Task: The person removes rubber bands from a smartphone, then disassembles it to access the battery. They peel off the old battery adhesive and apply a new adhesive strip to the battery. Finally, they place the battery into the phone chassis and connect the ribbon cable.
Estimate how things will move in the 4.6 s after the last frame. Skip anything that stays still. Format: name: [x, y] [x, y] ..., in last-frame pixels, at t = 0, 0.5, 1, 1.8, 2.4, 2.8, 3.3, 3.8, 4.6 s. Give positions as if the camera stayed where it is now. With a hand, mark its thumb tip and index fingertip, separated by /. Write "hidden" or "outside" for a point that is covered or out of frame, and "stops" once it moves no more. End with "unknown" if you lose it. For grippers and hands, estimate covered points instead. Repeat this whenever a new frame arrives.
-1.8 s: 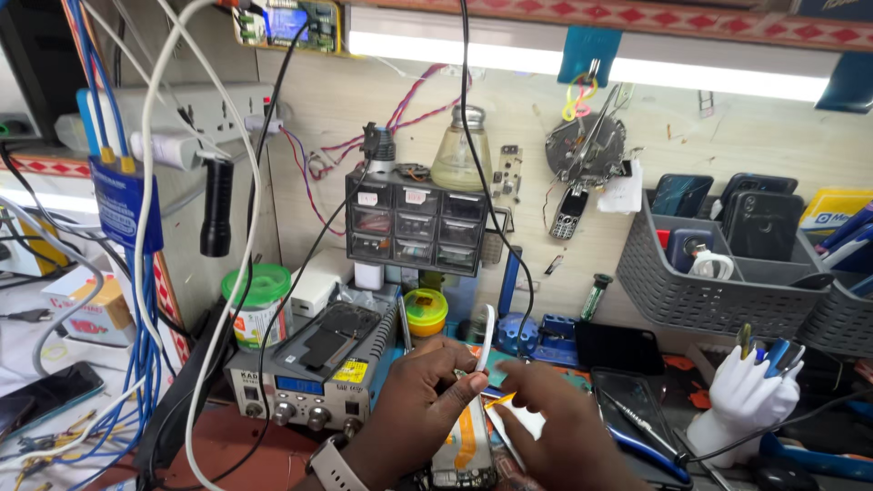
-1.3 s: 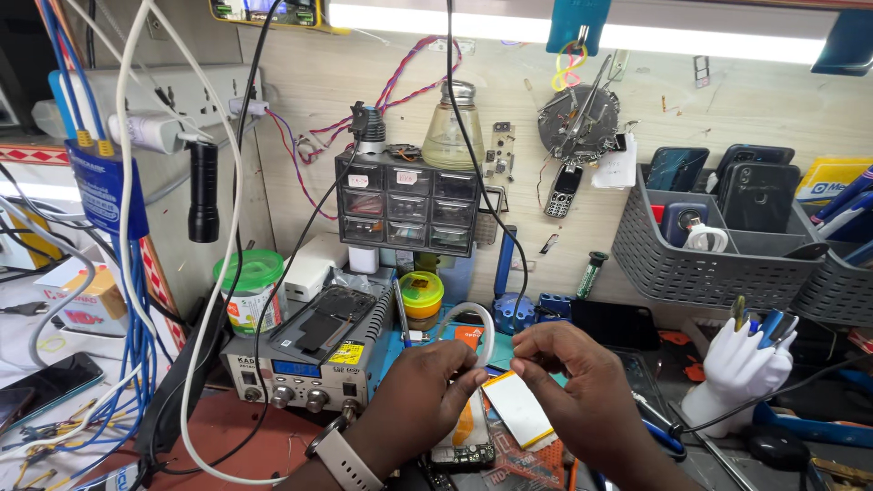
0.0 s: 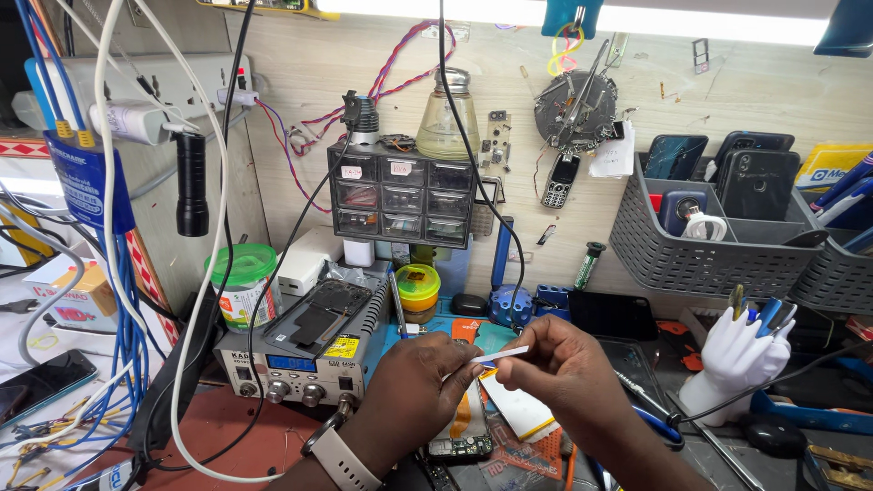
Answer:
roll of thin white adhesive tape: [472, 348] [474, 356] [476, 343] [470, 323] [465, 333] [487, 344] [478, 339] [477, 345] [477, 348]
white adhesive strip: [501, 355] [484, 363] hidden hidden hidden hidden [580, 312] hidden hidden
left hand: [482, 371]/[477, 360] [480, 375]/[481, 359] [478, 373]/[477, 359] [475, 364]/[487, 341] [486, 370]/[495, 352] [486, 370]/[486, 347] [475, 364]/[476, 347] [485, 371]/[481, 353] [485, 374]/[483, 357]
right hand: [497, 364]/[511, 355] [491, 368]/[492, 364] [488, 381]/[495, 372] [492, 367]/[522, 307] [492, 361]/[516, 314] [500, 365]/[518, 311] [535, 348]/[564, 279] [495, 375]/[513, 293] [486, 376]/[498, 302]

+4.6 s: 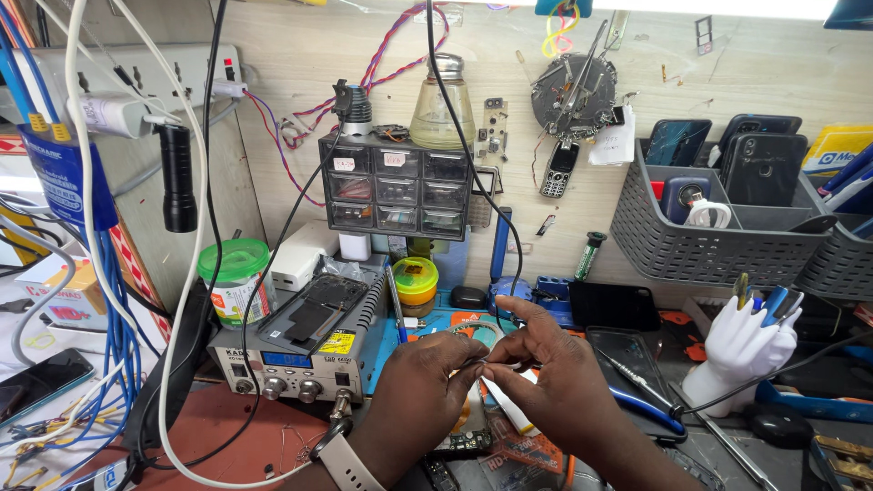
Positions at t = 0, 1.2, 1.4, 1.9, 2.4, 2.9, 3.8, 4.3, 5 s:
roll of thin white adhesive tape: [475, 344] hidden hidden [515, 343] [582, 121] [579, 130] stops
silver phone battery with yellow ends: [510, 400] [510, 400] [510, 400] [510, 400] [510, 400] [510, 400] [505, 373] [482, 378] [490, 364]
white adhesive strip: hidden hidden hidden [526, 317] hidden hidden [552, 323] hidden hidden
white adhesive strip: hidden hidden hidden hidden [661, 110] [603, 205] [522, 337] [514, 343] [501, 352]
left hand: [482, 371]/[480, 353] [481, 375]/[475, 374] [467, 363]/[466, 364] [477, 352]/[472, 351] [472, 346]/[471, 330] [463, 340]/[459, 331] [478, 371]/[483, 358] [482, 369]/[490, 359] [481, 365]/[477, 364]
right hand: [484, 373]/[495, 297] [485, 390]/[481, 361] [477, 403]/[479, 368] [526, 363]/[562, 252] [623, 127]/[735, 59] [487, 380]/[548, 264] [534, 338]/[560, 274] [493, 370]/[498, 301] [499, 353]/[527, 292]

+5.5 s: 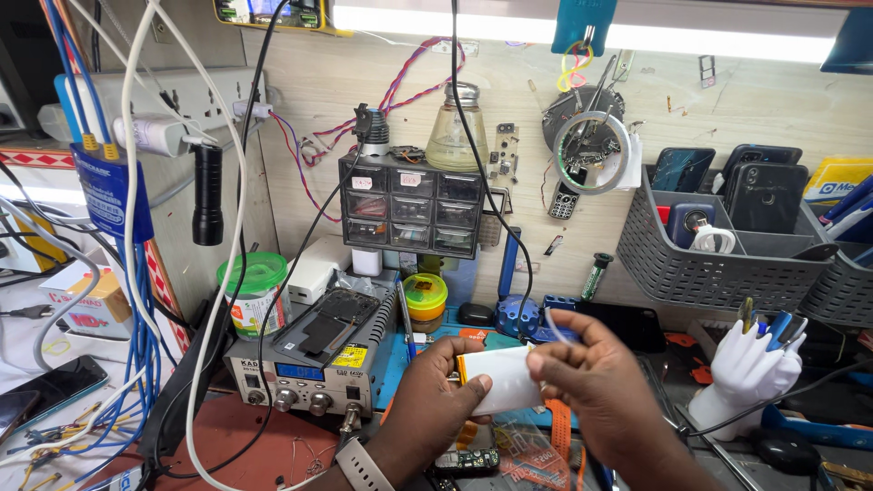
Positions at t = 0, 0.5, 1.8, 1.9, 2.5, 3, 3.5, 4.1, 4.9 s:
white adhesive strip: [557, 327] [542, 341] hidden hidden hidden [493, 369] [498, 369] [482, 401] hidden
left hand: [491, 379]/[483, 345] [500, 393]/[494, 362] [504, 389]/[503, 359] [501, 388]/[498, 358] [482, 381]/[488, 366] [487, 373]/[482, 375] [485, 373]/[483, 375] [475, 383]/[489, 338] [495, 397]/[491, 341]
right hand: [535, 358]/[548, 318] [508, 369]/[534, 329] [515, 361]/[572, 317] [531, 355]/[577, 316] [515, 379]/[506, 382] [516, 373]/[506, 366] [516, 373]/[509, 369] [501, 399]/[511, 409] [490, 397]/[514, 407]

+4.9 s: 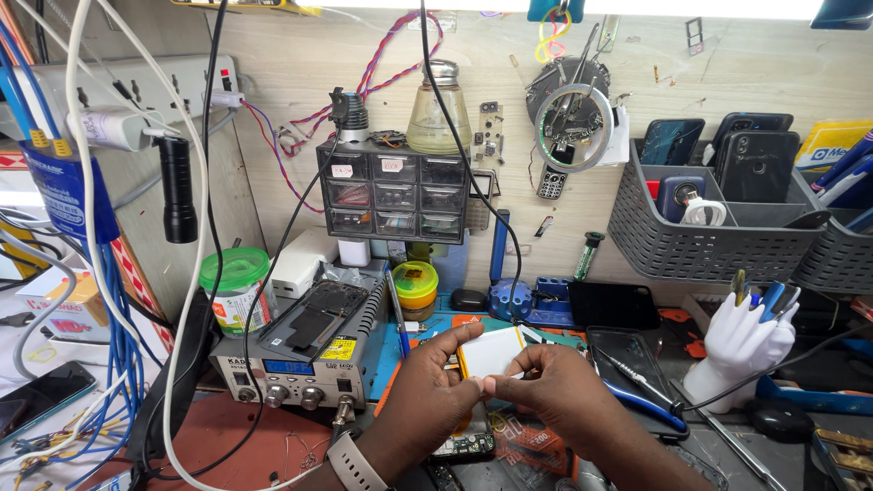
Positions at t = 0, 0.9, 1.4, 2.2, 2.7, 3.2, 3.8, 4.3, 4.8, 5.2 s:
silver phone battery with yellow ends: [492, 359] [488, 353] [489, 358] [477, 351] [478, 350] [476, 350] [479, 351] [480, 351] [481, 350] [489, 351]
white adhesive strip: hidden [494, 378] hidden hidden hidden hidden hidden hidden hidden [510, 339]
left hand: [487, 385]/[483, 329] [471, 386]/[464, 313] [462, 346]/[434, 307] [486, 365]/[497, 368] [486, 368]/[496, 369] [485, 366]/[496, 367] [485, 367]/[494, 365] [485, 366]/[495, 369] [487, 369]/[500, 369] [496, 376]/[507, 372]
right hand: [483, 385]/[508, 394] [513, 360]/[531, 333] [518, 358]/[511, 340] [507, 356]/[514, 327] [506, 355]/[511, 326] [506, 356]/[512, 322] [515, 351]/[520, 321] [513, 356]/[517, 320] [512, 358]/[512, 333] [522, 358]/[509, 332]

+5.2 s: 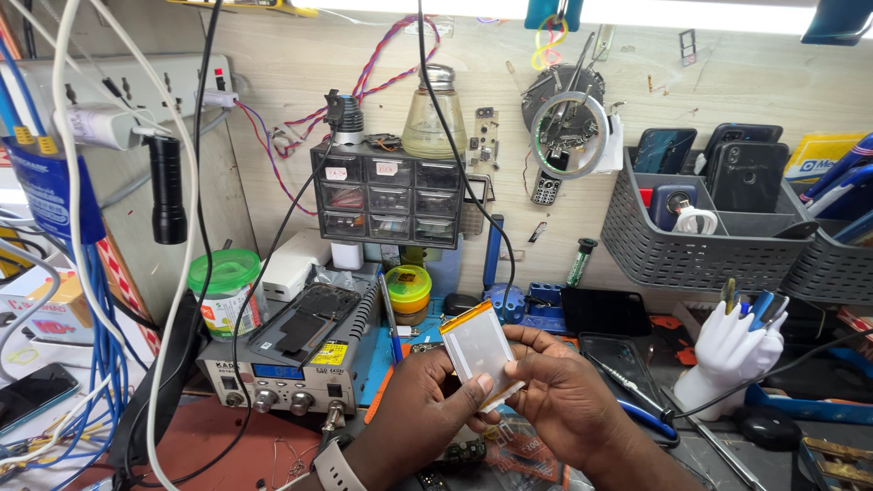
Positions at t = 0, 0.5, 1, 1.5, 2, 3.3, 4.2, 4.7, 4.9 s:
right hand: [515, 363]/[502, 337] [511, 355]/[503, 334] [515, 372]/[502, 336] [500, 371]/[508, 316] [498, 377]/[498, 323] [516, 350]/[504, 346] [514, 362]/[503, 344] [516, 366]/[508, 348] [510, 376]/[504, 349]

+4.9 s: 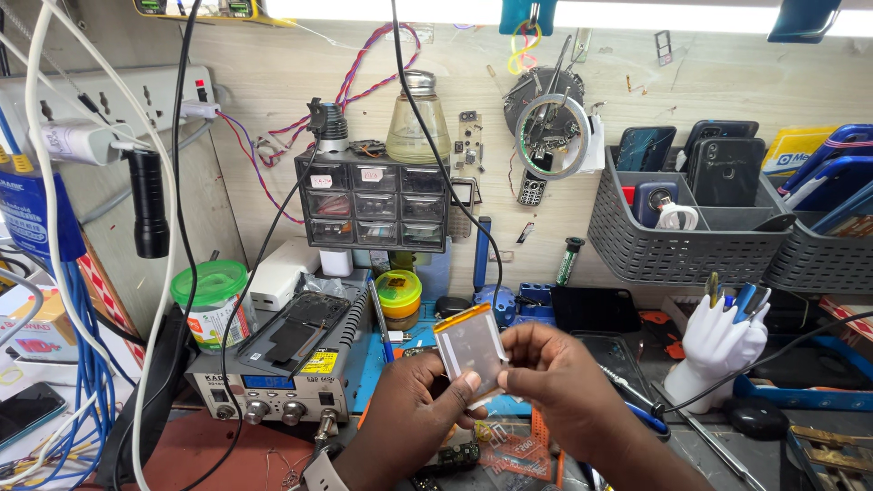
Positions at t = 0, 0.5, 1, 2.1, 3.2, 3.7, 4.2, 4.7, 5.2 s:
silver phone battery with yellow ends: [472, 355] [464, 353] [462, 355] [485, 380] [479, 357] [480, 365] stops
white adhesive strip: [452, 359] [443, 354] [442, 353] [463, 370] [465, 358] [467, 363] stops
left hand: [476, 377]/[482, 382] [468, 372]/[481, 376] [467, 372]/[480, 376] [480, 398]/[486, 398] stops
right hand: [500, 376]/[495, 349] [501, 361]/[503, 357] [498, 361]/[502, 358] [512, 335]/[502, 357] [473, 381]/[477, 353] [476, 376]/[480, 355] [474, 380]/[479, 363] stops

